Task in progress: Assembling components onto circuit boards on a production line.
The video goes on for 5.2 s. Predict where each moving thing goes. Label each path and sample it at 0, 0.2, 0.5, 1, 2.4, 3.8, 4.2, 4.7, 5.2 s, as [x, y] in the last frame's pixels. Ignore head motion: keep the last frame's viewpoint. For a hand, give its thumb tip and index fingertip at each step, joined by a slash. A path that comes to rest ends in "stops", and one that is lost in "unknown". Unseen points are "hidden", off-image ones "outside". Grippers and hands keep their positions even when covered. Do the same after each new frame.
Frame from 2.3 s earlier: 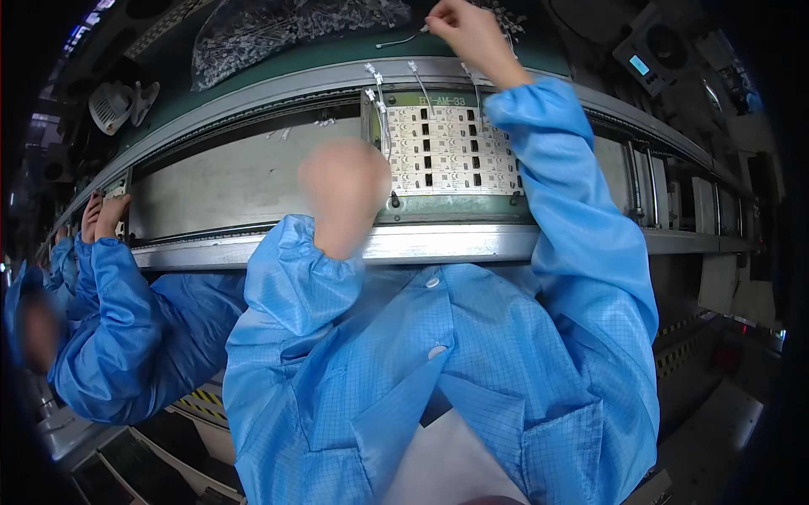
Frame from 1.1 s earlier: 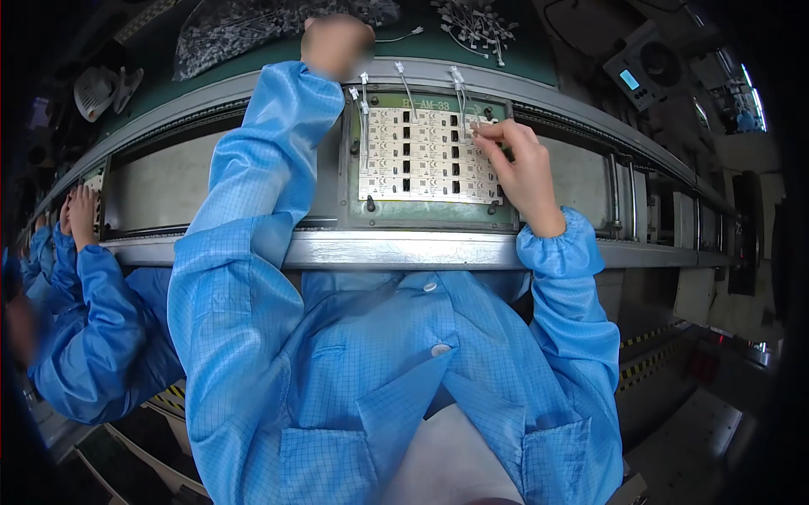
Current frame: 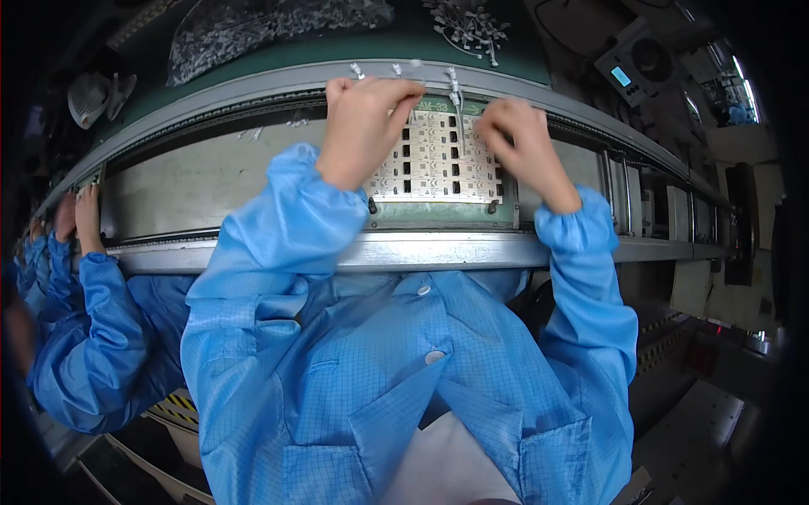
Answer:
short wire with white connectors: [416, 76] [426, 92] [417, 91] hidden hidden hidden hidden hidden hidden
short wire with white connectors: [460, 48] [460, 48] [503, 53] hidden [411, 132] [419, 139] stops
short wire with white connectors: hidden hidden hidden hidden hidden [414, 50] [350, 166] [355, 159] [360, 151]
short wire with white connectors: hidden hidden hidden hidden hidden [521, 37] [459, 130] stops
left hand: [416, 101]/[422, 95] [411, 122]/[420, 118] [412, 129]/[412, 127] [409, 139]/[411, 135] [461, 56]/[478, 52] [420, 17]/[420, 3] [343, 136]/[348, 127] [355, 174]/[350, 166] [375, 190]/[373, 189]
right hand: [487, 131]/[481, 125] [490, 63]/[499, 55] [504, 61]/[509, 58] [525, 33]/[528, 36] [415, 159]/[413, 157] [538, 52]/[537, 50] [457, 152]/[456, 148] [438, 177]/[434, 170] [436, 183]/[433, 176]

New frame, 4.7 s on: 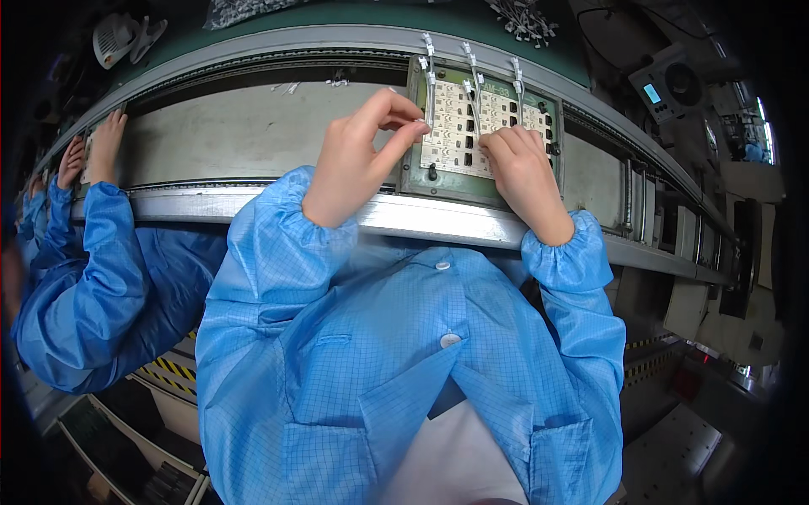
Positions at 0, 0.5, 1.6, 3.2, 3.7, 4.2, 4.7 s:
short wire with white connectors: hidden hidden [553, 39] [527, 135] stops
short wire with white connectors: hidden hidden hidden [524, 68] [478, 126] [472, 126] [473, 129]
left hand: [421, 127]/[415, 118] [432, 152]/[431, 149] [418, 162]/[422, 161] [518, 51]/[516, 47] [475, 168]/[481, 164] [462, 168]/[466, 165] [456, 192]/[473, 174]
right hand: [488, 152]/[486, 144] [487, 157]/[486, 150] [579, 38]/[569, 37] [524, 171]/[522, 164] [526, 44]/[536, 43] [526, 42]/[532, 39] [584, 56]/[582, 52]

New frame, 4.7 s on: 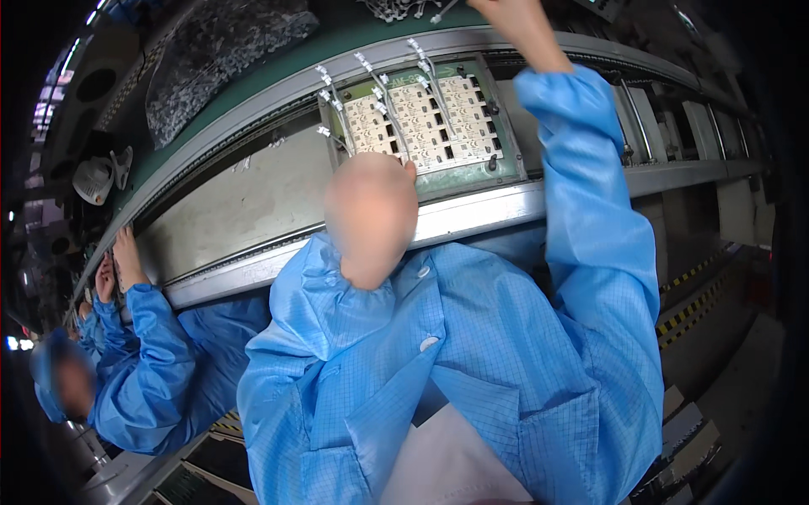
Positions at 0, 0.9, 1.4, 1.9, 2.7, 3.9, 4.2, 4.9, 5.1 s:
short wire with white connectors: [450, 6] [451, 114] hidden hidden hidden hidden hidden hidden hidden
left hand: [405, 194]/[412, 172] [399, 187]/[405, 173] [437, 59]/[413, 50] [446, 59]/[455, 54] [369, 59]/[335, 61] [353, 80]/[359, 78] [351, 78]/[357, 75] [395, 69]/[408, 59] [396, 63]/[404, 49]
right hand: outside [476, 152]/[472, 148] [489, 24]/[485, 20] [484, 29]/[484, 25] [458, 44]/[440, 37] [409, 58]/[397, 56] [396, 81]/[383, 77] [416, 76]/[410, 71] [421, 61]/[410, 58]

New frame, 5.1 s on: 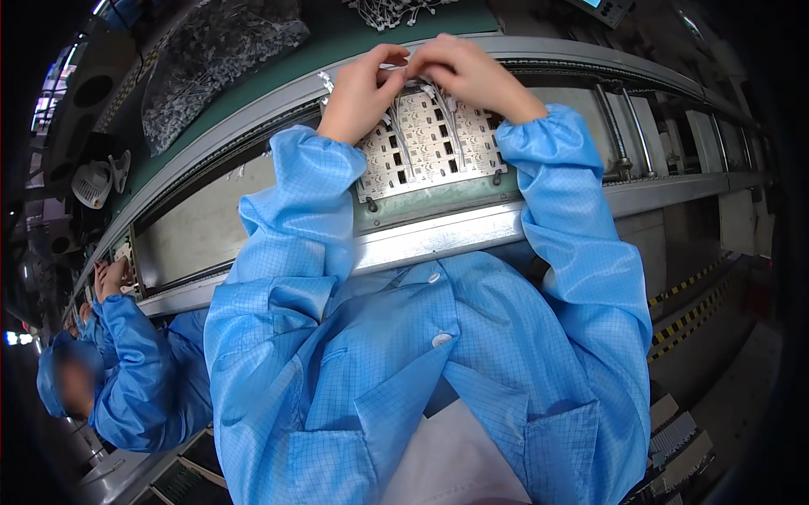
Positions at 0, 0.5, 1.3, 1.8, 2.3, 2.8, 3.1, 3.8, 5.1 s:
left hand: [401, 74]/[409, 60] [368, 72]/[368, 59] [338, 79]/[321, 78] [347, 80]/[338, 79] [369, 98]/[375, 94] [346, 104]/[359, 91] [331, 147]/[341, 134] [361, 163]/[361, 150] [361, 140]/[350, 108]
right hand: [426, 73]/[416, 69] [455, 64]/[450, 62] [469, 65]/[469, 62] [483, 50]/[480, 44] [485, 49]/[480, 44] [491, 46]/[486, 41] [475, 95]/[470, 91] [493, 159]/[479, 150] [408, 104]/[403, 100]

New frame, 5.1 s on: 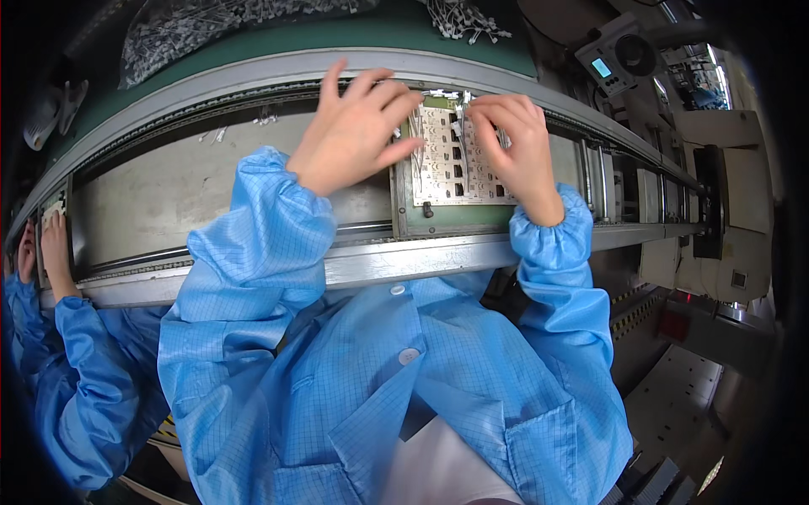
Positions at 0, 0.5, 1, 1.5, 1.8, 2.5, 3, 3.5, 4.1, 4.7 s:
green carrier tray with circuit board panel: [470, 159] [470, 159] [470, 159] [470, 159] [470, 159] [470, 159] [468, 151] [468, 150] [464, 156] [532, 141]
left hand: [413, 136]/[413, 100] [392, 80]/[399, 42] [363, 107]/[359, 81] [361, 127]/[359, 102] [353, 134]/[360, 98] [357, 139]/[368, 100] [366, 149]/[380, 108] [375, 141]/[398, 95] [269, 155]/[287, 108] [144, 153]/[143, 128]
right hand: [476, 120]/[470, 113] [381, 191]/[377, 135] [352, 241]/[338, 232] [343, 242]/[335, 236] [338, 239]/[328, 235] [352, 235]/[356, 223] [385, 211]/[400, 210] [398, 196]/[409, 198] [420, 192]/[433, 197] [489, 170]/[498, 175]

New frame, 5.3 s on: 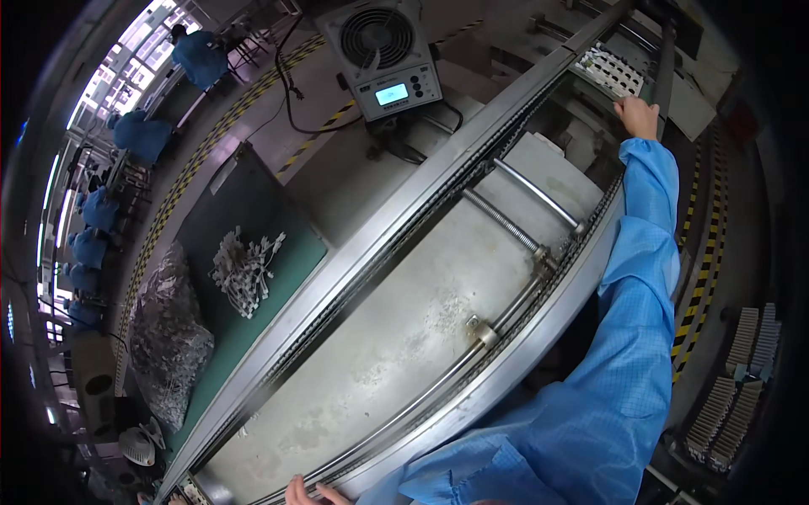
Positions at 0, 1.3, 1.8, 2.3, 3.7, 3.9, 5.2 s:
green carrier tray with circuit board panel: [612, 73] [635, 68] hidden hidden hidden hidden hidden
left hand: [313, 486]/[296, 477] [349, 470]/[339, 462] [380, 463]/[366, 460] [401, 482]/[386, 481] [225, 406]/[213, 398] [222, 406]/[211, 400] [234, 414]/[227, 404]
right hand: [614, 104]/[619, 108] [539, 101]/[536, 90] [434, 205]/[422, 199] [332, 318]/[321, 320] [329, 307]/[308, 285] [336, 302]/[316, 283] [321, 290]/[313, 283]

